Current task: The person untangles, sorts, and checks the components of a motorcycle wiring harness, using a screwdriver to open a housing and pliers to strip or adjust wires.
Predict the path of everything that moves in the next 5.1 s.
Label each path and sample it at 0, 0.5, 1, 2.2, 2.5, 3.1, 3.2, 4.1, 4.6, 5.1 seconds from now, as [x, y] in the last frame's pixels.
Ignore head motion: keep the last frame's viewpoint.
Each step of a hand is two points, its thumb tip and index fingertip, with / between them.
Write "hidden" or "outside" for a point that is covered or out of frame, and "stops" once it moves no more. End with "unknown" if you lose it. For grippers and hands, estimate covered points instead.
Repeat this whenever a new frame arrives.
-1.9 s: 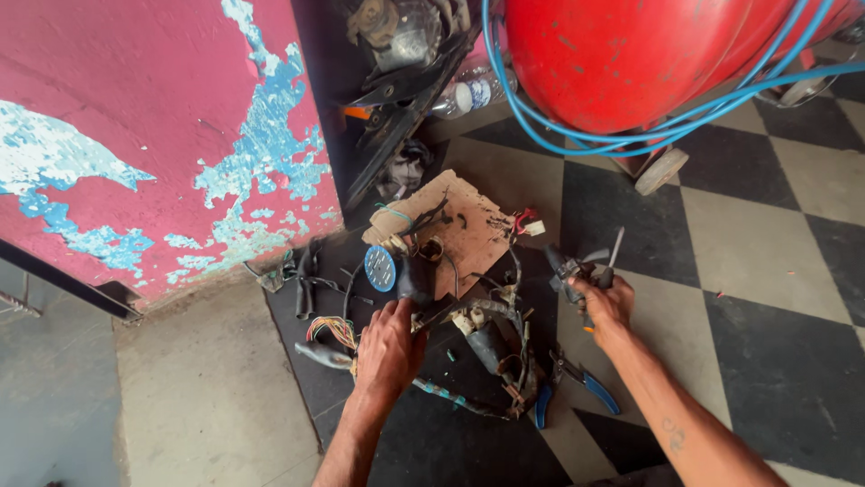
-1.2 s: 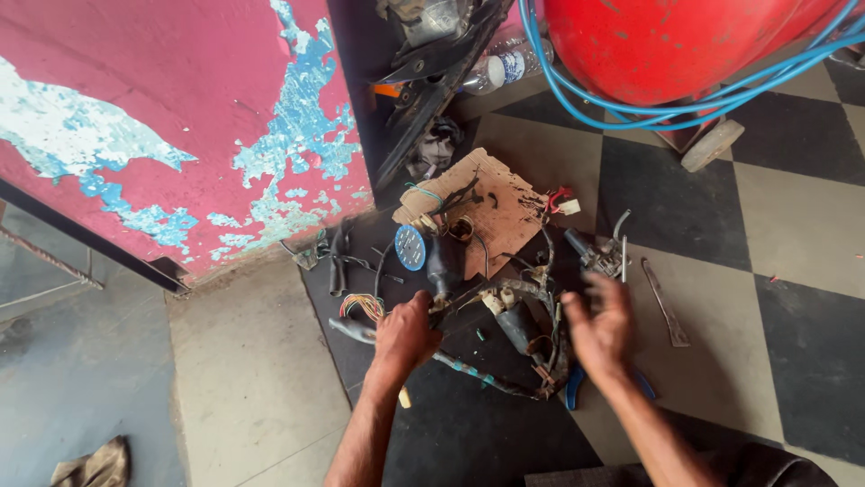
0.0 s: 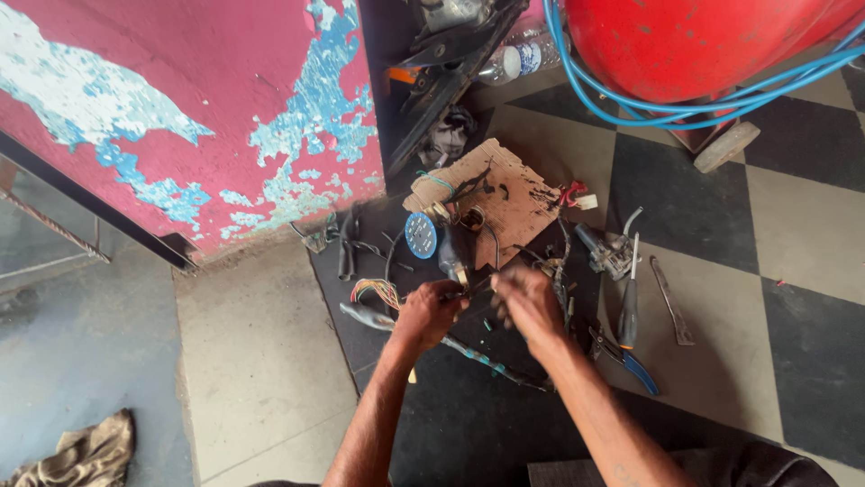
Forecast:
motorcycle wiring harness: [470, 287] [473, 284] [468, 284] [474, 277] [475, 277] [476, 286] [485, 278] [471, 265] [469, 271] [463, 275]
left hand: [462, 299]/[465, 293] [456, 293]/[455, 278] [435, 282]/[438, 264] [467, 298]/[454, 296] [468, 301]/[455, 297] [455, 292]/[450, 292] [455, 285]/[452, 285] [424, 266]/[421, 263] [439, 279]/[434, 261] [451, 293]/[450, 276]
right hand: [495, 282]/[492, 289] [477, 257]/[473, 253] [452, 333]/[460, 312] [484, 228]/[485, 248] [490, 237]/[488, 253] [529, 360]/[540, 346] [535, 364]/[541, 347] [579, 360]/[613, 323] [536, 332]/[533, 302] [564, 296]/[563, 294]

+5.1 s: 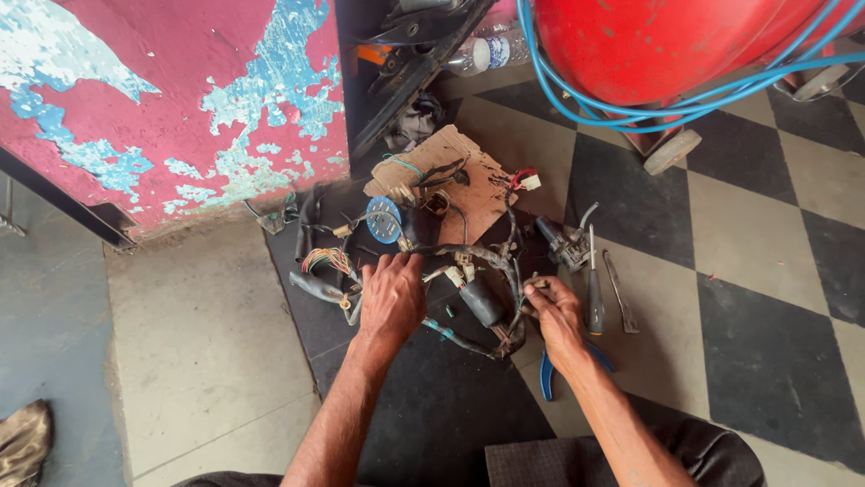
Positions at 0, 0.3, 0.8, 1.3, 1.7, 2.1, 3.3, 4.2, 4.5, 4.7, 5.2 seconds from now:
motorcycle wiring harness: [430, 264] [429, 263] [434, 264] [420, 253] [416, 259] [414, 252] [422, 254] [433, 236] [424, 238] stops
blue-handled pliers: [554, 363] [554, 363] [554, 363] [548, 363] [577, 357] [628, 381] [550, 362] [553, 311] [549, 311] [552, 311] [560, 309]
left hand: [416, 282]/[416, 265] [413, 281]/[416, 267] [422, 284]/[430, 267] [443, 328]/[450, 314] [362, 296]/[343, 292] [355, 300]/[330, 294] [430, 319]/[417, 300] [402, 288]/[394, 282] [363, 283]/[359, 272] [382, 275]/[360, 258] [381, 258]/[378, 254]
right hand: [526, 288]/[525, 286] [536, 291]/[541, 276] [540, 318]/[553, 303] [521, 379]/[563, 330] [543, 359]/[554, 336] [634, 360]/[556, 325] [531, 351]/[495, 336] [530, 305]/[503, 298] [527, 305]/[501, 296] [531, 304]/[504, 295] [538, 303]/[510, 292]

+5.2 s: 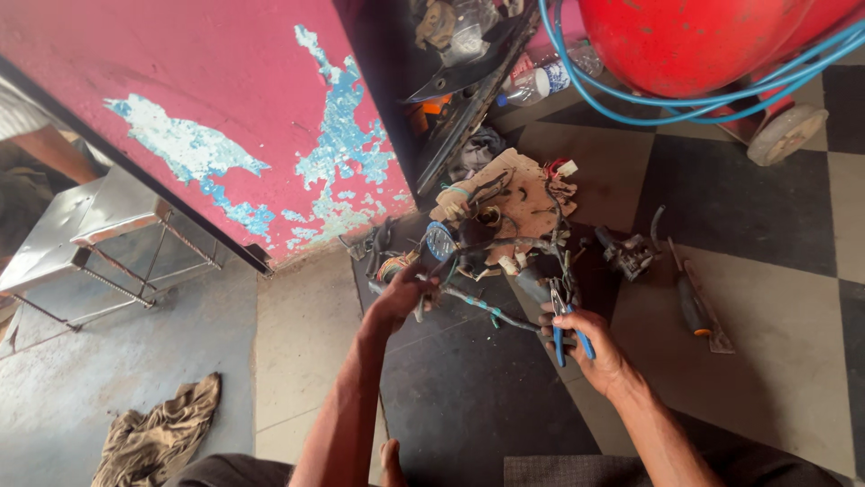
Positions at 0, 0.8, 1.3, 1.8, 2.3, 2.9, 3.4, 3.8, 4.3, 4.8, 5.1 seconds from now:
motorcycle wiring harness: [476, 257] [482, 262] [484, 267] [481, 276] [479, 265] [471, 270] [472, 267] [469, 270] [459, 274] stops
blue-handled pliers: [565, 325] [567, 322] [564, 327] [561, 330] [561, 331] [562, 329] [531, 347] [507, 390] stops
left hand: [435, 280]/[436, 277] [465, 312]/[472, 279] [471, 258]/[457, 259] [465, 277]/[447, 273] [474, 277]/[460, 267] [435, 330]/[429, 322] [429, 312]/[432, 310] [435, 319]/[429, 307] [425, 312]/[427, 309] [434, 313]/[436, 296] [430, 310]/[443, 302]
right hand: [561, 321]/[544, 310] [561, 320]/[544, 311] [556, 328]/[542, 314] [547, 335]/[538, 316] [548, 332]/[538, 317] [552, 331]/[541, 315] [515, 368]/[519, 336] [442, 318]/[443, 318] [440, 304]/[433, 308] [435, 308]/[433, 307] [440, 309]/[443, 311]

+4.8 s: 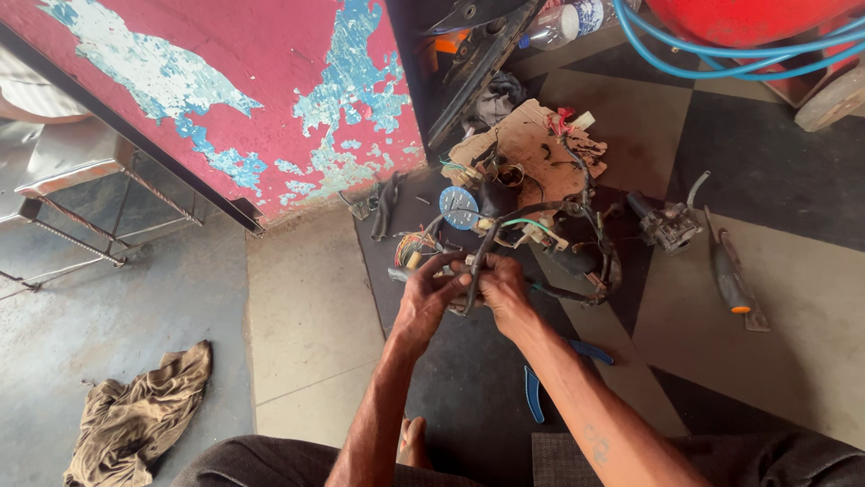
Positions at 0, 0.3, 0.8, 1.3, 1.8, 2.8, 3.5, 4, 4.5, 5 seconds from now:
motorcycle wiring harness: [492, 235] [490, 238] [495, 235] [490, 235] [496, 237] [494, 227] [508, 228] stops
left hand: [470, 275]/[467, 257] [463, 272]/[474, 264] [458, 269]/[454, 270] [455, 264]/[457, 259] [453, 271]/[470, 265] [476, 308]/[487, 300] [466, 249]/[482, 239] [474, 255]/[482, 257] [485, 267]/[491, 272] [479, 262]/[488, 273]
right hand: [462, 270]/[459, 268] [471, 271]/[472, 274] [461, 287]/[464, 286] [468, 276]/[464, 271] [467, 274]/[466, 279] [471, 271]/[465, 275] [502, 248]/[496, 243] [524, 263]/[518, 254] [508, 248]/[500, 252] [508, 238]/[511, 243]

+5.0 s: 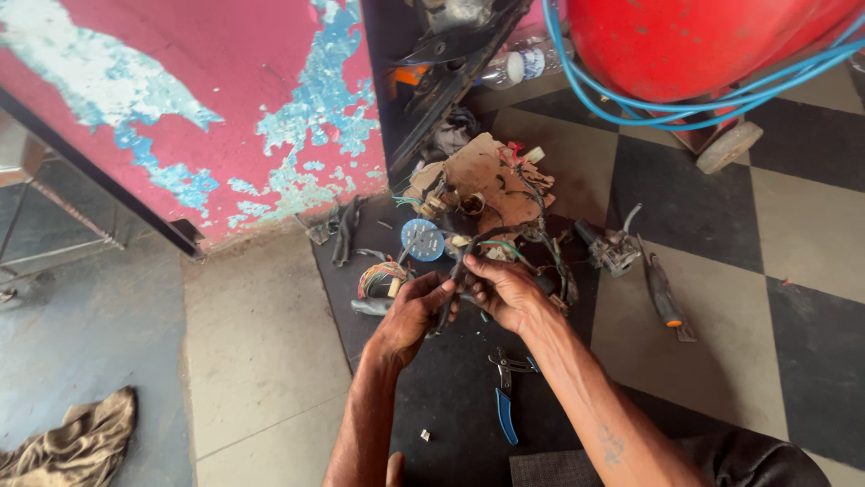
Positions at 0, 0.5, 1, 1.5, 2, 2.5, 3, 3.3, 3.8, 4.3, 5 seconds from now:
motorcycle wiring harness: [469, 252] [463, 252] [482, 247] [480, 243] [483, 242] [486, 237] [494, 241] [484, 241] [471, 238] stops
left hand: [451, 281]/[458, 292] [450, 283]/[463, 288] [466, 295]/[472, 300] [471, 315]/[470, 306] [471, 283]/[468, 280] [468, 260]/[479, 281] [462, 270]/[463, 276] [463, 275]/[471, 271] [439, 268]/[442, 258] [453, 268]/[461, 255] [448, 264]/[448, 258]
right hand: [471, 258]/[472, 264] [467, 263]/[466, 272] [457, 286]/[458, 291] [483, 270]/[478, 275] [514, 225]/[508, 226] [495, 247]/[481, 245] [534, 196]/[528, 197] [543, 189]/[531, 188] [464, 269]/[461, 259] [466, 259]/[469, 264] [479, 250]/[479, 232]

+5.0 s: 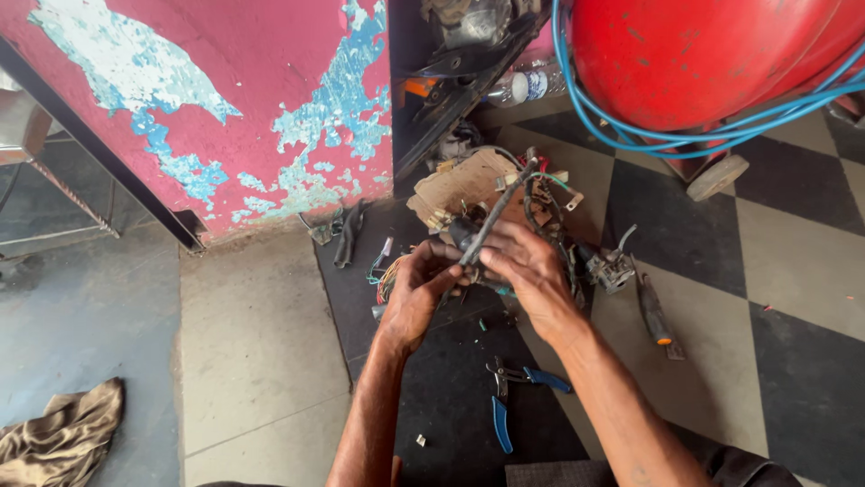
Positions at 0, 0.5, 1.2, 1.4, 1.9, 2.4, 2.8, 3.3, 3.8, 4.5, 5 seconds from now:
motorcycle wiring harness: [484, 243] [487, 237] [471, 257] [481, 257] [480, 258] [475, 261] [468, 261] [479, 262] [480, 263] [479, 264] [474, 252]
left hand: [459, 268]/[459, 263] [468, 272]/[454, 273] [406, 232]/[434, 229] [425, 227]/[453, 228] [454, 262]/[455, 251] [461, 254]/[459, 251] [409, 250]/[411, 251] [453, 260]/[458, 241] [462, 267]/[463, 246] [455, 271]/[461, 242] [483, 304]/[481, 287]
right hand: [491, 256]/[492, 240] [520, 155]/[513, 164] [471, 282]/[458, 280] [465, 297]/[462, 288] [486, 283]/[482, 287] [493, 319]/[491, 310] [537, 362]/[522, 338] [525, 287]/[510, 266] [473, 289]/[470, 282] [525, 268]/[519, 275] [505, 285]/[499, 275]

